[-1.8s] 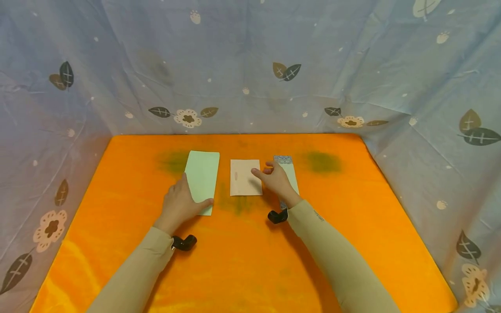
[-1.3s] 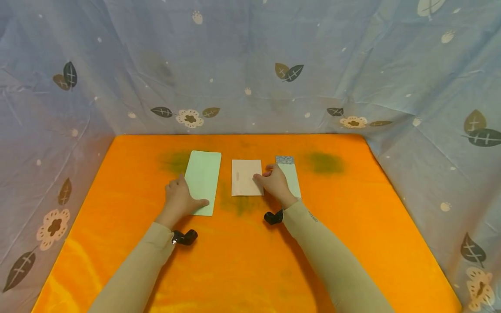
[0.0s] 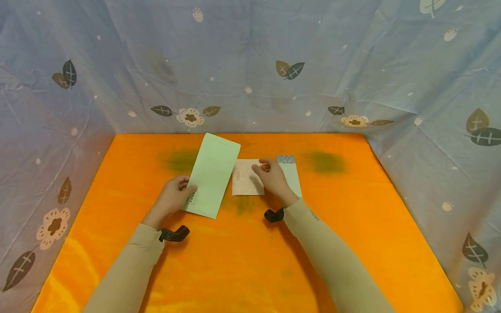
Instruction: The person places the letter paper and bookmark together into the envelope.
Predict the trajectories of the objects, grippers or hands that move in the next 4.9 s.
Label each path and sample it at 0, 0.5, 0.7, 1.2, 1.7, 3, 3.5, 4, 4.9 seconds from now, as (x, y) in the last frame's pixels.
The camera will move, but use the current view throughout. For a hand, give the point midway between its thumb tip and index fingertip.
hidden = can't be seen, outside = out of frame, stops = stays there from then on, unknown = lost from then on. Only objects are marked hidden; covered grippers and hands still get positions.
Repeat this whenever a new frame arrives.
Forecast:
left hand: (196, 184) (201, 186) (202, 185) (195, 177) (206, 174) (205, 182) (212, 180) (217, 181) (217, 184)
right hand: (256, 164) (248, 158) (247, 161) (249, 169) (251, 172) (246, 178) (242, 181) (242, 187) (244, 182)

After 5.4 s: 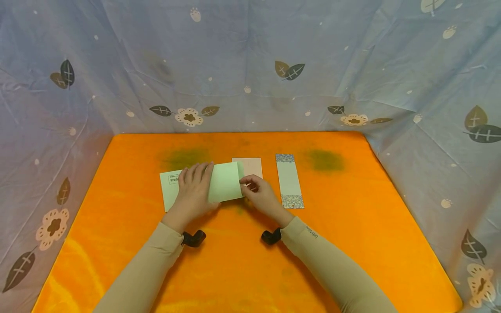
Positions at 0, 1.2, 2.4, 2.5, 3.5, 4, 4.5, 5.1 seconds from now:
light green envelope: (211, 184) (205, 184) (200, 184) stops
folded pink letter paper: (249, 170) (249, 170) (247, 176) (246, 175) (245, 177) (256, 165) (262, 162) (255, 178)
left hand: (216, 185) (209, 185) (203, 184) stops
right hand: (240, 186) (259, 178) (261, 190) (261, 190) (261, 183) (275, 173) (287, 166) (280, 172)

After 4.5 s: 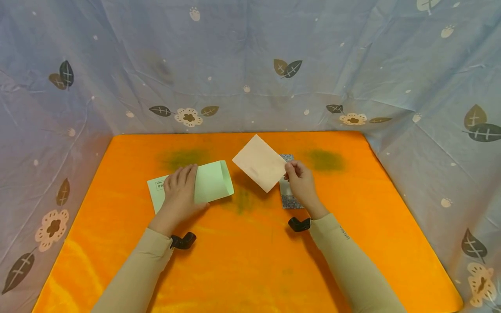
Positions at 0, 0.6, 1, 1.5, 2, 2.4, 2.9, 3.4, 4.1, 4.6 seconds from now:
folded pink letter paper: (261, 163) (254, 179) (253, 182) (254, 185) (255, 188) (255, 188) (252, 185) (250, 186) stops
right hand: (287, 166) (279, 173) (278, 175) (279, 173) (277, 174) (276, 175) (275, 175) (269, 177) (265, 179) (261, 180)

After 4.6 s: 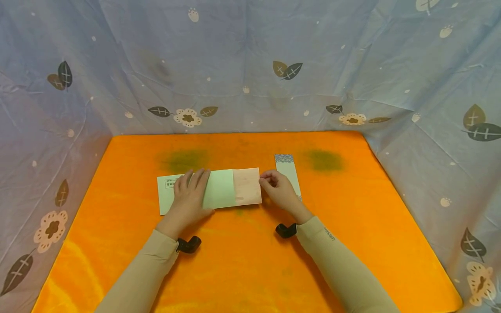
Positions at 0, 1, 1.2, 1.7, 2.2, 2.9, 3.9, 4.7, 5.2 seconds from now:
right hand: (261, 180) (253, 182) (252, 183) (249, 185) (245, 187) (241, 188) (287, 180) (292, 191) (292, 192)

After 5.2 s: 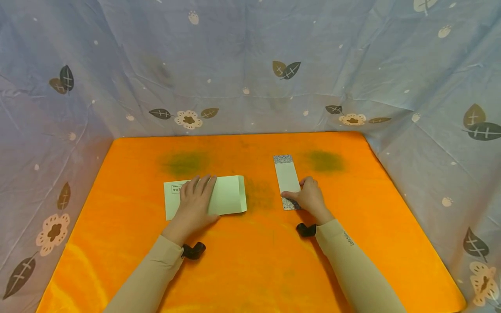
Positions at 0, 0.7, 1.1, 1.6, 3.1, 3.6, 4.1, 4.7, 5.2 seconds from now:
bookmark with blue patterned ends: (287, 181) (288, 180) (287, 178) (277, 173) (265, 196) (262, 200) (257, 197) (258, 197) (255, 192)
right hand: (293, 192) (294, 190) (297, 182) (295, 180) (283, 192) (274, 193) (274, 191) stops

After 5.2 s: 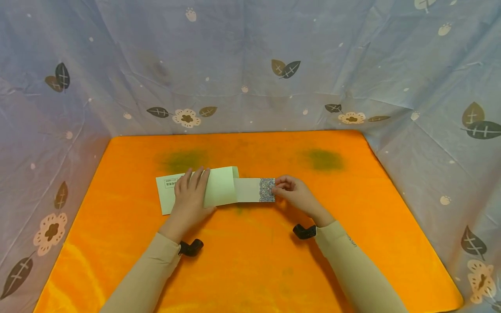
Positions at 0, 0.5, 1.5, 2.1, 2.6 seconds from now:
right hand: (274, 188) (275, 188) (258, 190) (252, 192) (248, 189)

